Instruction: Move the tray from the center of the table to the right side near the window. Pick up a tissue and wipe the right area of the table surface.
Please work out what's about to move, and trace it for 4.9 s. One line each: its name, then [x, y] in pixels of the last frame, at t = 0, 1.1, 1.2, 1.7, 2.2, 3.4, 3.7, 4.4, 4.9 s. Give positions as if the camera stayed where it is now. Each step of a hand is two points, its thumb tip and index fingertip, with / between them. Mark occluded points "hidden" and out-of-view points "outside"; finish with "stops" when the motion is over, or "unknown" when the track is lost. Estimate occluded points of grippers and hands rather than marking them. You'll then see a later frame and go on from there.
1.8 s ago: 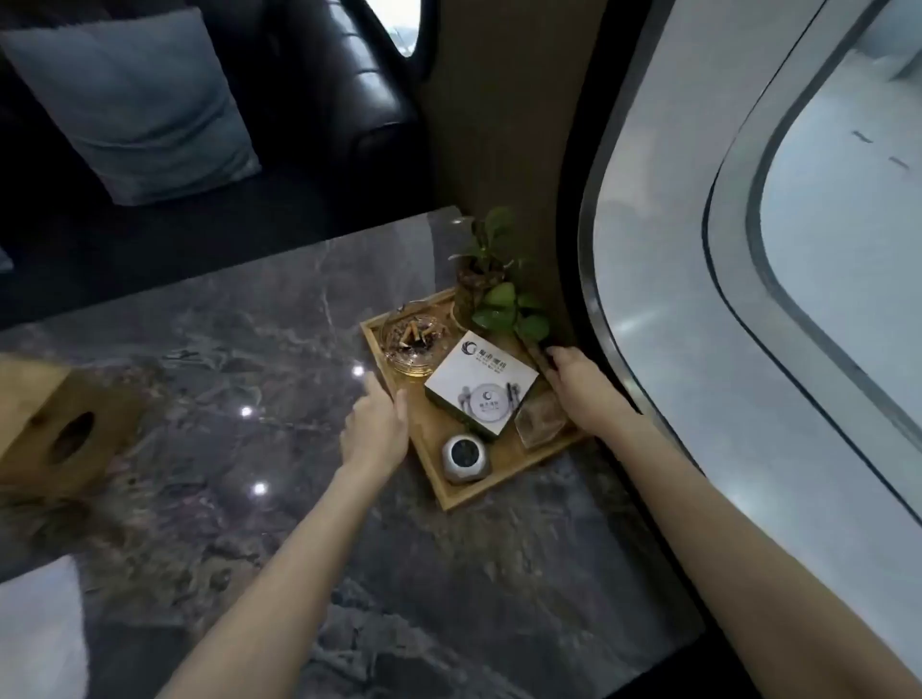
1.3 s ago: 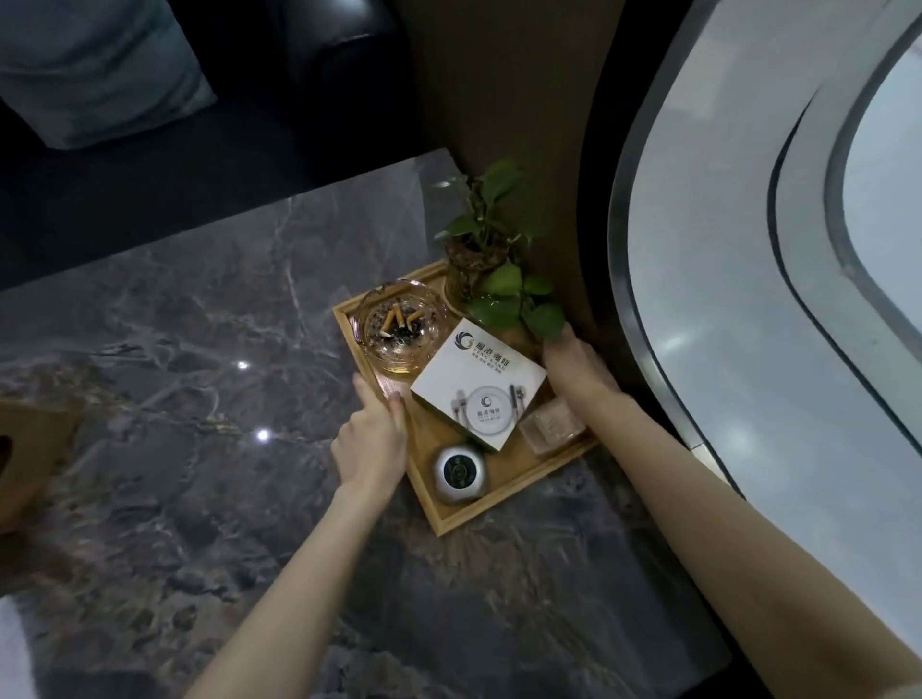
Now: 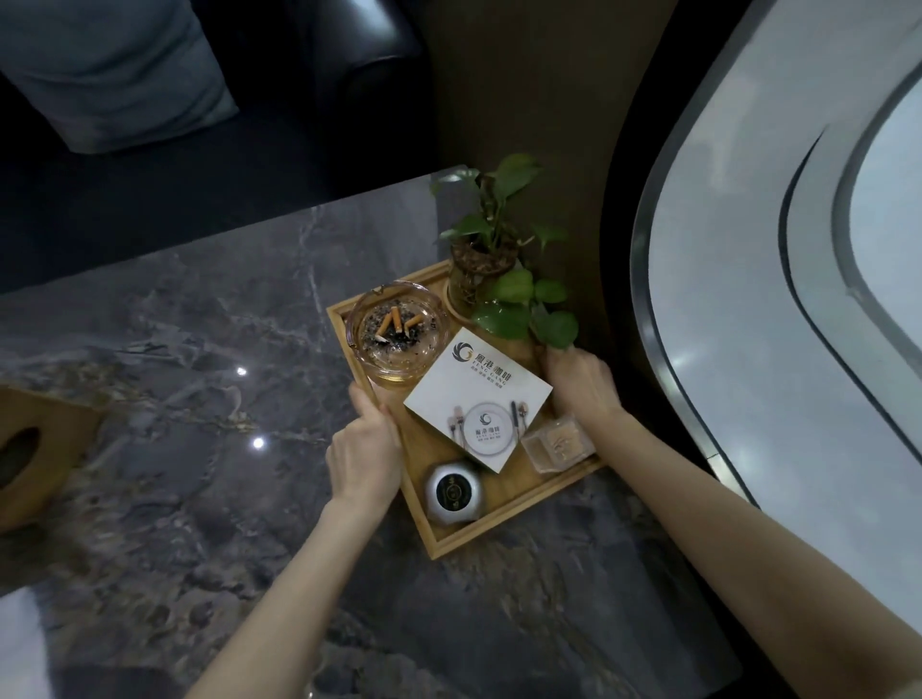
wooden tray with plant and table items: [461, 404] [241, 571] [237, 567] [235, 557] [231, 560] [209, 570] stops
folded white cloth: [20, 649] [20, 649] [20, 649] [20, 649] [20, 649] [72, 642] [64, 652] [186, 617] [456, 546]
left hand: [381, 401]/[351, 377] [95, 615]/[71, 574] [93, 605]/[72, 564] [101, 582]/[77, 545] [105, 585]/[75, 548] outside outside outside [381, 644]/[417, 550]
right hand: [556, 355]/[553, 355] [343, 529]/[333, 532] [336, 523]/[331, 528] [330, 520]/[330, 521] [314, 526]/[319, 514] outside/[44, 650] outside [130, 664]/outside [497, 597]/[447, 546]

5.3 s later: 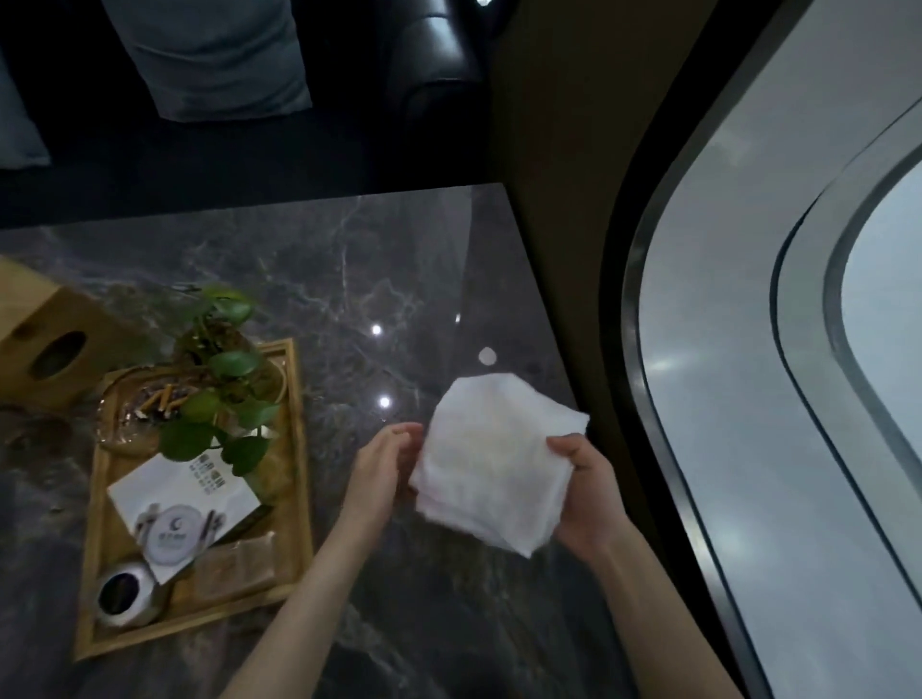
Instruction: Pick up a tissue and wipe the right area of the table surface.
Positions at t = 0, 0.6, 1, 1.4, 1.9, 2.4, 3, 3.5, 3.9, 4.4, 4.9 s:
folded white cloth: [496, 461] [547, 378] [523, 358] [495, 354] [467, 348] [435, 411] [458, 360] [456, 350] [433, 408] [439, 441] [377, 523]
left hand: [404, 437]/[430, 426] [379, 422]/[347, 388] [377, 423]/[347, 390] [379, 424]/[348, 390] [381, 417]/[340, 388] [383, 421]/[343, 388] [381, 417]/[351, 390] [380, 417]/[342, 388] [370, 418]/[339, 388] [365, 421]/[368, 407] [282, 497]/[299, 481]
right hand: [532, 441]/[507, 421] [507, 340]/[500, 347] [462, 332]/[491, 306] [473, 327]/[497, 298] [408, 344]/[465, 301] [376, 426]/[402, 373] [405, 351]/[432, 310] [399, 355]/[432, 306] [383, 424]/[379, 383] unknown

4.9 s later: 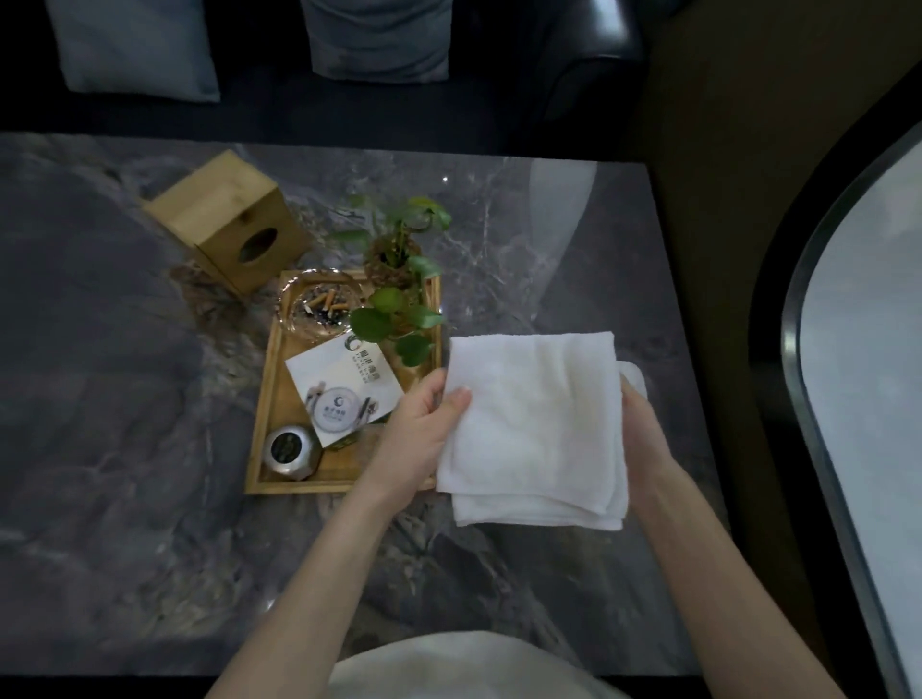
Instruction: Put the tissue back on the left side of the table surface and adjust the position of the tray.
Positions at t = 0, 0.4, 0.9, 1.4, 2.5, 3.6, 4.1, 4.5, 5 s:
wooden tray with plant and table items: [349, 382] [349, 382] [349, 382] [349, 382] [358, 386] [392, 391] [541, 367] [579, 368] [571, 375]
folded white cloth: [534, 428] [335, 399] [192, 400] [219, 413] [215, 397] stops
left hand: [467, 382]/[484, 371] [220, 349]/[240, 330] [95, 351]/[115, 337] [134, 375]/[156, 370] [264, 371]/[265, 350] [305, 362]/[297, 363] [476, 328]/[463, 335] [529, 330]/[514, 335] [522, 339]/[506, 337]
right hand: [592, 361]/[584, 391] [369, 353]/[344, 359] [207, 353]/[207, 358] [220, 371]/[233, 382] [451, 379]/[471, 366] [480, 400]/[479, 401] [629, 386]/[645, 380] [664, 414]/[680, 395] [662, 422]/[668, 405]

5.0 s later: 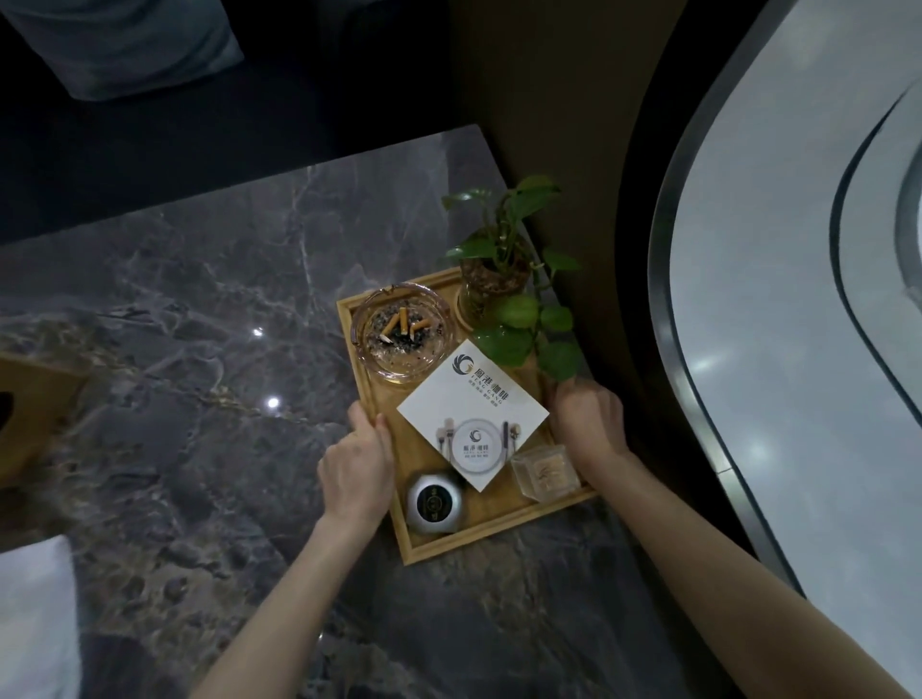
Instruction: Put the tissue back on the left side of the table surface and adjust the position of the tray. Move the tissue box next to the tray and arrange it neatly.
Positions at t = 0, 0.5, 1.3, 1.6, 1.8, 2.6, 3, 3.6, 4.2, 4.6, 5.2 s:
wooden tray with plant and table items: [464, 409] [469, 407] [461, 412] [462, 408] [462, 409] [501, 389] [504, 390] [502, 378] [505, 370] stops
left hand: [378, 414]/[364, 410] [385, 417]/[363, 411] [379, 446]/[349, 390] [389, 446]/[368, 384] [390, 441]/[369, 379] [432, 419]/[412, 359] [434, 417]/[413, 359] [431, 404]/[412, 349] [399, 440]/[399, 430] [223, 480]/[221, 450] outside
right hand: [572, 433]/[571, 419] [557, 378]/[569, 377] [495, 512]/[481, 548] [495, 508]/[485, 547] [501, 513]/[483, 545] [548, 486]/[528, 513] [550, 482]/[530, 513] [543, 468]/[526, 501] [524, 482]/[534, 520] [308, 450]/[300, 408] [2, 411]/[13, 315]

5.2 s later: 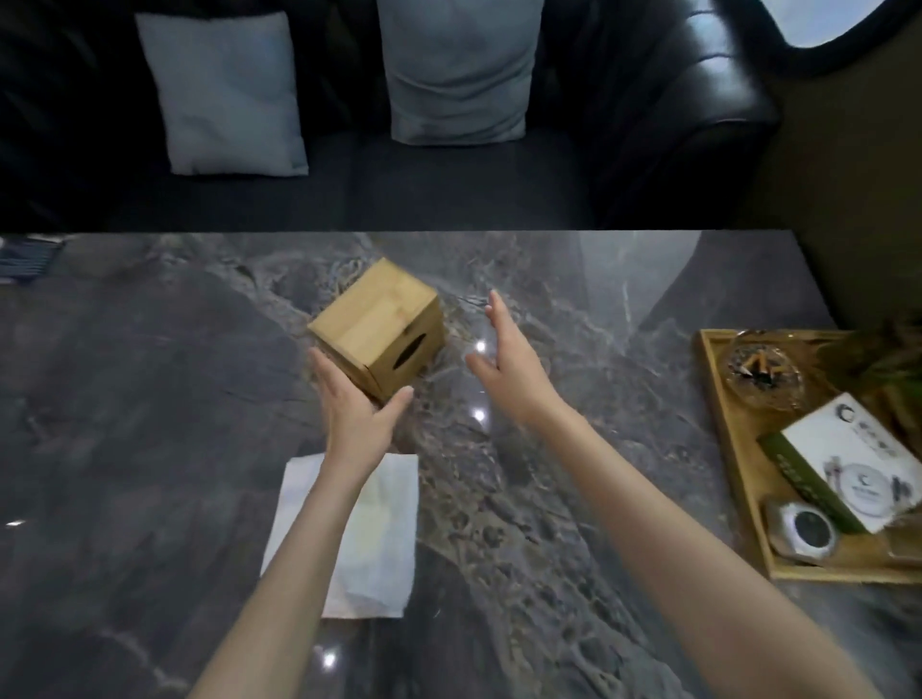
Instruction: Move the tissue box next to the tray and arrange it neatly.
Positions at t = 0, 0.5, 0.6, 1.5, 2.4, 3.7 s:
wooden tissue box: [377, 327] [378, 321] [380, 321] [565, 494] outside outside
left hand: [411, 385]/[311, 345] [392, 379]/[331, 332] [392, 378]/[332, 331] [522, 483]/[517, 494] outside/[875, 618] outside
right hand: [467, 348]/[497, 285] [431, 337]/[435, 298] [435, 336]/[435, 300] [604, 469]/[581, 465] outside outside

